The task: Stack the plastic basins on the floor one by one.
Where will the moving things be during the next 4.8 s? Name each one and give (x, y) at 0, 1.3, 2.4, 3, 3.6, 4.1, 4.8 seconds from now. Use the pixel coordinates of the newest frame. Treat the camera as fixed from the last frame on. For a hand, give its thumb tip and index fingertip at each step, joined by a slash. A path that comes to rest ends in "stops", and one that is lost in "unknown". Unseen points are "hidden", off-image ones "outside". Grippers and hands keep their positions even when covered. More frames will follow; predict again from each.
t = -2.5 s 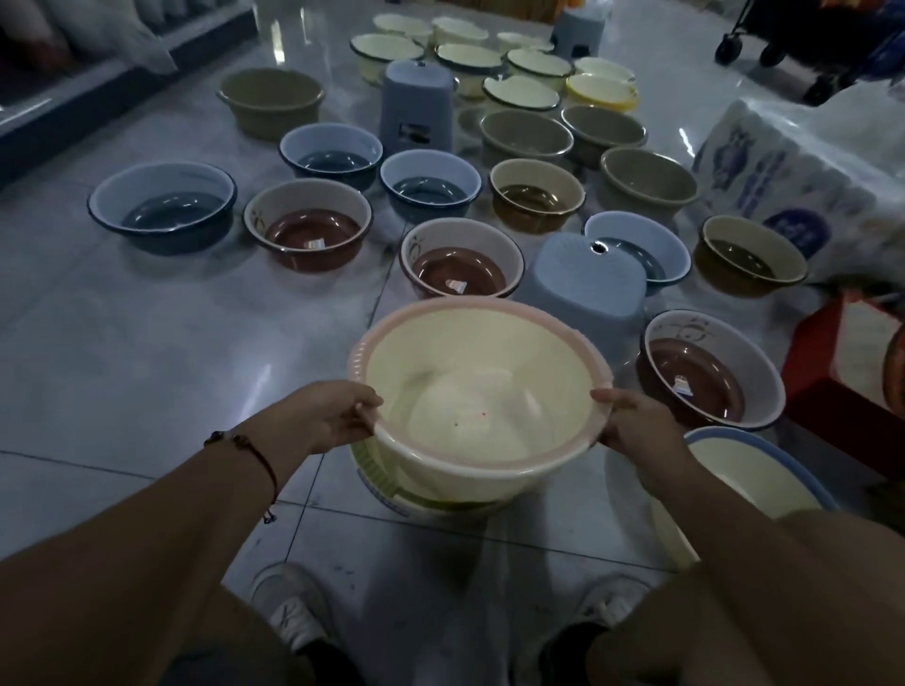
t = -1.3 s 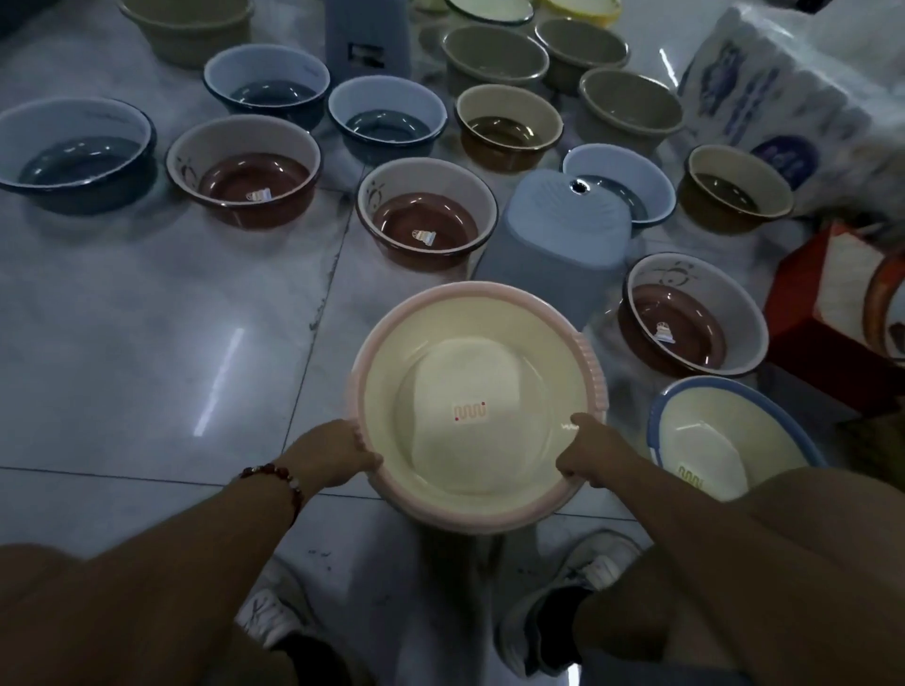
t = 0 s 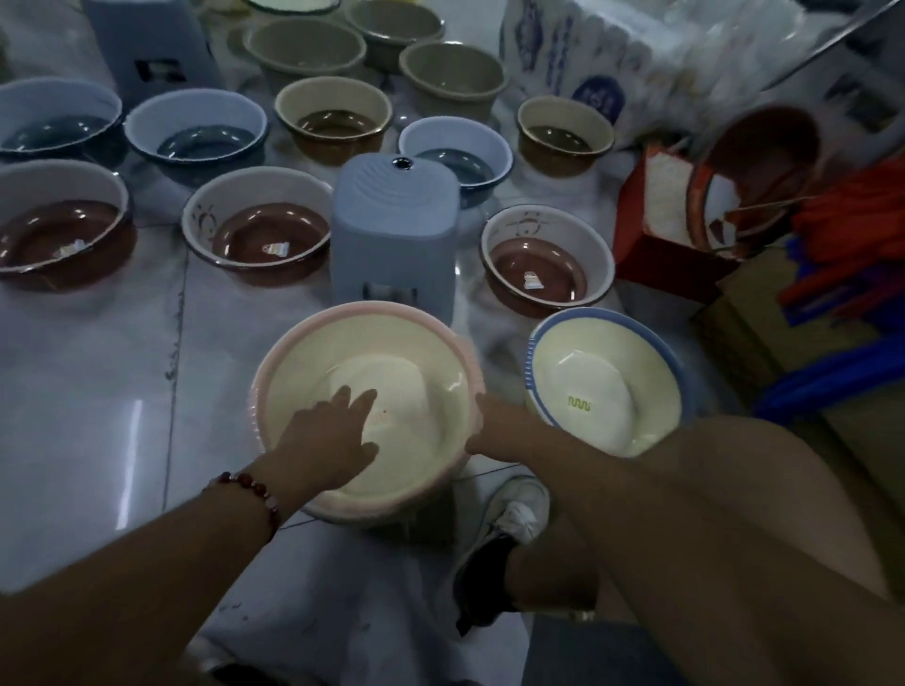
cream plastic basin with green rim: hidden (683, 548) (695, 407) (567, 348) (467, 333) (385, 352) (374, 407)
left hand: (380, 440)/(374, 382) (499, 458)/(496, 431) (445, 454)/(447, 427) (442, 395)/(435, 384) (369, 378)/(372, 373) (291, 404)/(291, 398) (273, 460)/(272, 450)
right hand: (464, 443)/(474, 413) (565, 528)/(579, 536) (726, 430)/(725, 421) (613, 383)/(617, 376) (547, 395)/(538, 363) (491, 344)/(491, 344) (460, 451)/(473, 442)

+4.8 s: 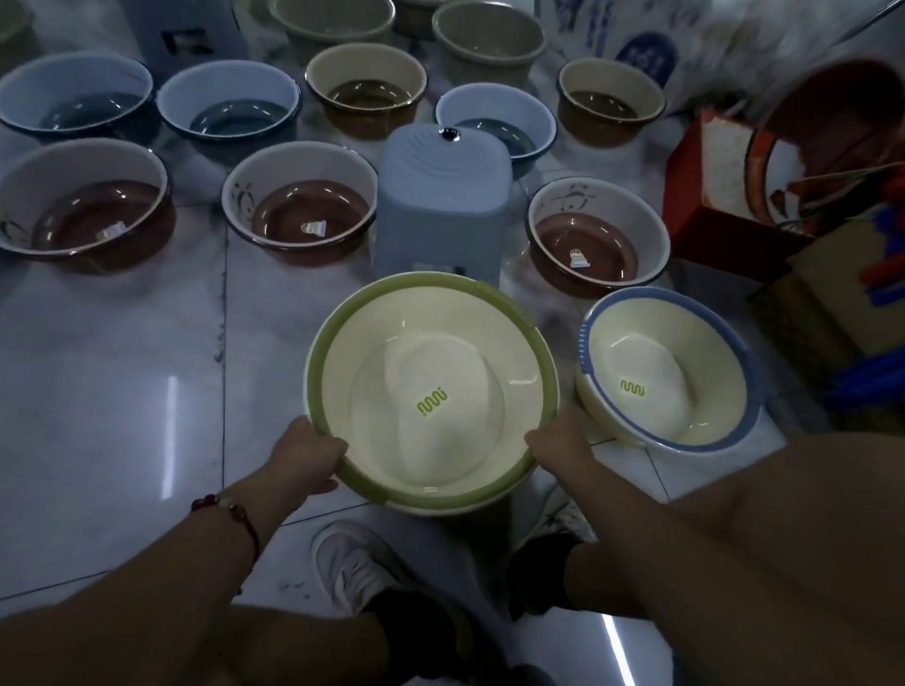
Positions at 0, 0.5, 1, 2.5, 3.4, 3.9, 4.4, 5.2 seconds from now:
cream plastic basin with green rim: (433, 392) (469, 426) (467, 428) (463, 447) (463, 447) (463, 447) (463, 447) hidden
cream plastic basin with blue rim: (667, 369) (667, 369) (667, 369) (667, 369) (714, 367) (716, 321) (534, 362) (477, 435)
left hand: (342, 447)/(341, 437) (366, 470)/(356, 476) (386, 446)/(370, 439) (593, 384)/(580, 386) (624, 366)/(606, 379) (579, 345)/(558, 337) (413, 389)/(406, 378) (381, 463)/(337, 433)
right hand: (526, 440)/(537, 429) (553, 485)/(597, 442) (580, 447)/(583, 444) (633, 466)/(617, 481) (716, 425)/(704, 428) (765, 441)/(740, 451) (681, 348)/(674, 351) (587, 471)/(603, 442)

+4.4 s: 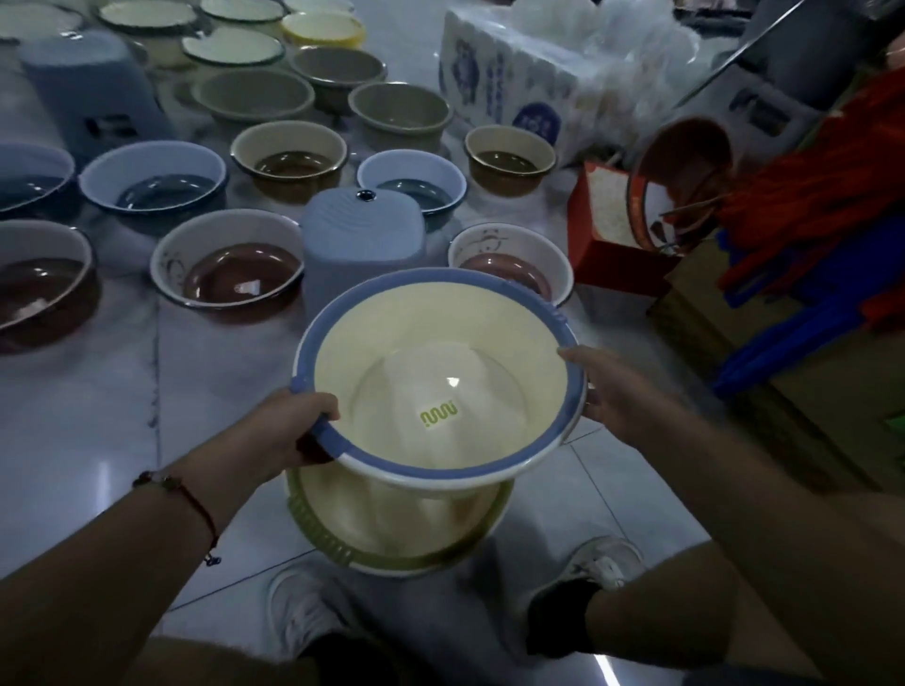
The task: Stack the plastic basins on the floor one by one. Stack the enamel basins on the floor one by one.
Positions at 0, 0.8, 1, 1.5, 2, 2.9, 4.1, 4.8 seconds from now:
cream plastic basin with blue rim: (440, 379) (408, 456) (412, 472) (425, 495) (425, 495) (425, 495) hidden hidden
left hand: (337, 417)/(330, 408) (319, 496)/(275, 475) (324, 516)/(278, 496) (348, 452)/(322, 400) (357, 445)/(329, 404) outside (472, 265)/(478, 262) (471, 259)/(477, 259)
right hand: (555, 352)/(555, 357) (512, 476)/(524, 448) (515, 487)/(534, 450) (493, 450)/(515, 393) (483, 421)/(492, 395) outside/(495, 3) (545, 281)/(561, 291) (552, 271)/(551, 273)

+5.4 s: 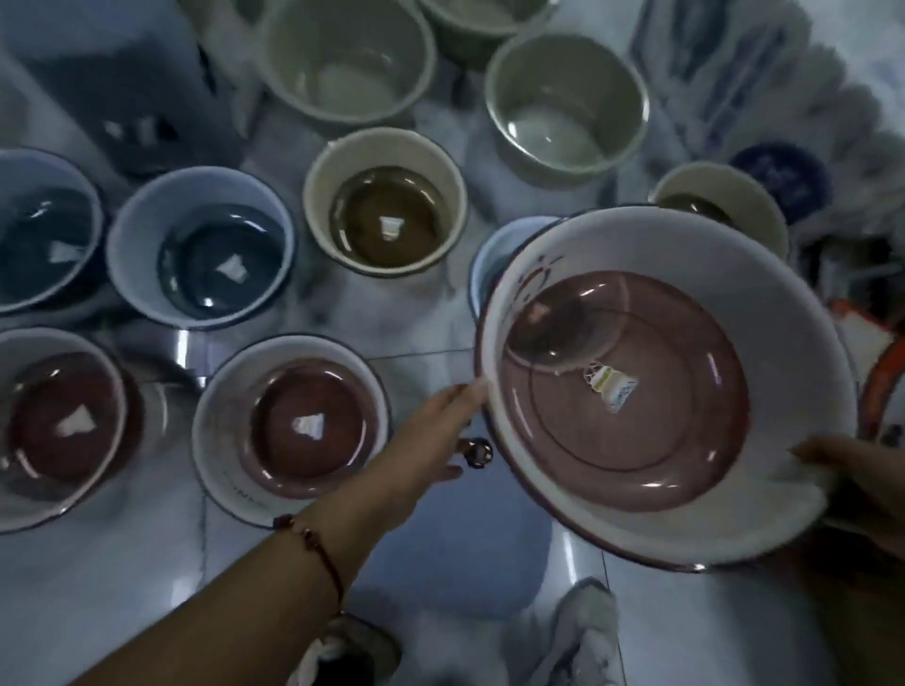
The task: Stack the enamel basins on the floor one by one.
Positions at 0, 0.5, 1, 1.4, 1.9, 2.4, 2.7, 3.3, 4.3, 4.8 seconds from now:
red and white panda basin: (665, 388) (310, 357) (308, 437) (313, 491) (247, 436) (241, 448) (256, 453) stops
red and white panda basin: (291, 429) (291, 429) (285, 526) (282, 587) (224, 571) hidden hidden hidden hidden hidden
blue and white panda basin: (201, 248) (201, 248) (201, 248) (201, 248) (201, 248) (201, 248) (201, 248) (201, 248) (214, 246) (181, 238)
left hand: (482, 380)/(484, 391) (193, 463)/(192, 449) (242, 534)/(238, 529) (227, 601)/(231, 605) (98, 541)/(91, 551) (122, 559)/(106, 530) (133, 525)/(103, 505) (177, 435)/(106, 387) (132, 409)/(112, 395) (66, 465)/(40, 454)
right hand: (792, 456)/(788, 466) (366, 328)/(380, 333) (341, 390)/(346, 394) (337, 442)/(346, 444) (277, 404)/(293, 411) (211, 432)/(211, 404) (191, 438)/(186, 396) (233, 385)/(222, 327) (241, 286)/(247, 292) (218, 256)/(219, 255)

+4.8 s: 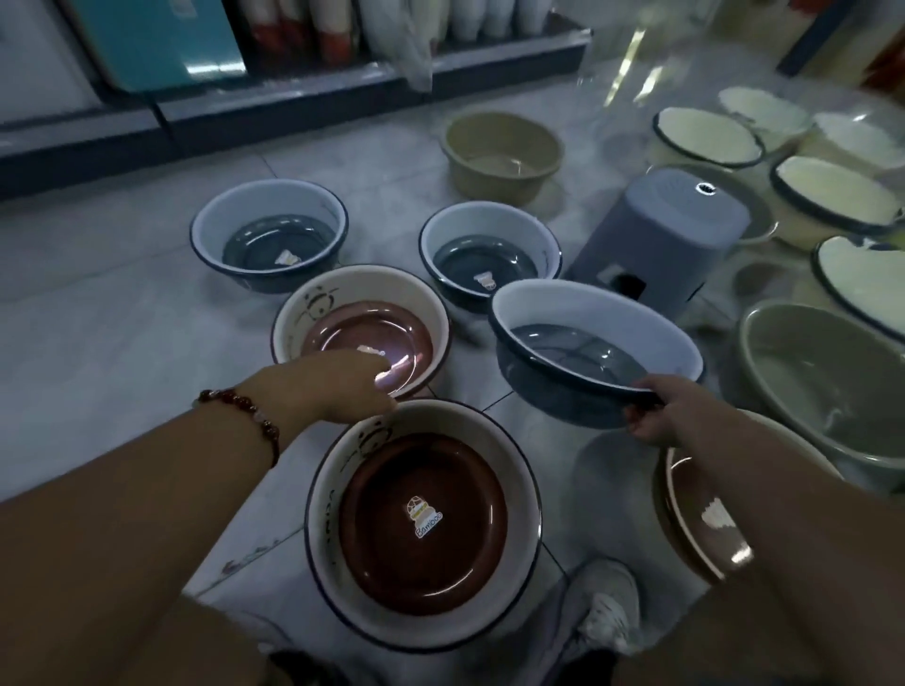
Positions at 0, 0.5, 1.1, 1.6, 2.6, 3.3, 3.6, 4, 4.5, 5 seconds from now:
blue and white panda basin: (594, 351) (457, 420) (428, 486) (428, 512) (440, 544) (440, 544) (440, 544) (440, 544) (440, 544) hidden
red and white panda basin: (361, 332) (361, 332) (361, 332) (361, 332) (361, 332) (358, 327) (354, 326) (395, 334) (438, 451) (427, 489)
left hand: (397, 401)/(388, 372) (319, 456)/(317, 479) (306, 534)/(291, 549) (310, 551)/(309, 544) (381, 371)/(378, 353) (363, 380)/(361, 363) (352, 390)/(354, 368) (293, 419)/(283, 390) (300, 487)/(293, 472) (338, 503)/(332, 462)
right hand: (622, 393)/(630, 396) (580, 467)/(584, 460) (537, 509)/(538, 502) (525, 532)/(527, 540) (415, 375)/(426, 359) (398, 338)/(402, 341) (404, 326)/(408, 321) (471, 311)/(468, 306) (551, 449)/(546, 451) (539, 519)/(537, 515)

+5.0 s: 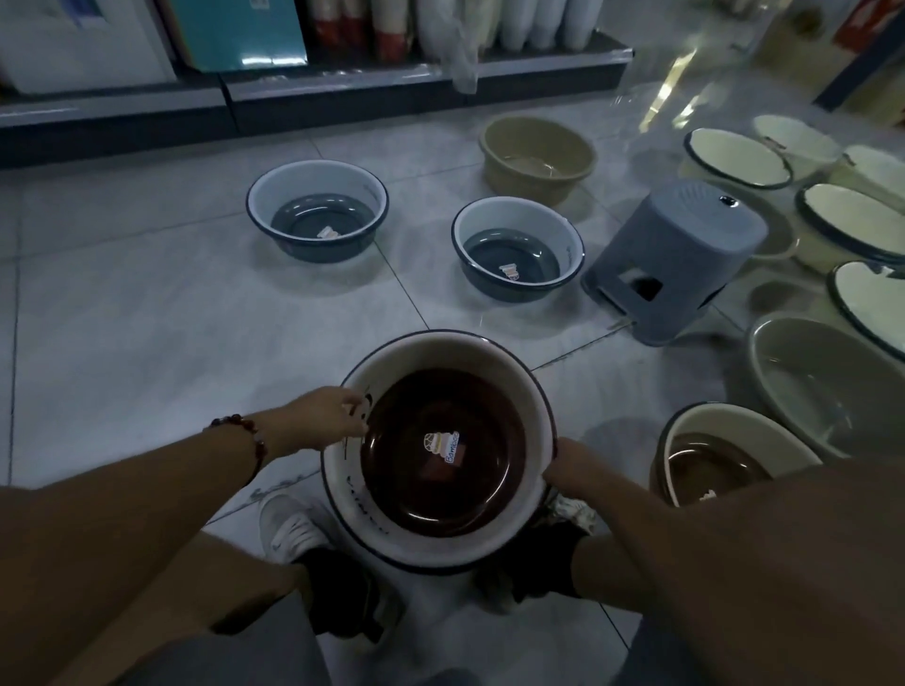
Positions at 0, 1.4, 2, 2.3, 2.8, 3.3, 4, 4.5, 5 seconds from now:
blue and white panda basin: (317, 209) (317, 209) (352, 259) (353, 260) (399, 246) (424, 311) (435, 440) (437, 453) (444, 452)
left hand: (370, 427)/(365, 397) (252, 302)/(256, 287) (272, 328)/(275, 320) (266, 327)/(269, 322) (285, 277)/(286, 260) (321, 347)/(315, 341) (337, 463)/(326, 456) (342, 495)/(340, 463) (465, 375)/(463, 317)
right hand: (543, 469)/(541, 469) (330, 255)/(330, 223) (390, 286)/(398, 286) (397, 280)/(397, 275) (480, 264)/(484, 259) (528, 341)/(529, 337) (551, 453)/(552, 450) (522, 478)/(535, 443) (507, 369)/(517, 317)

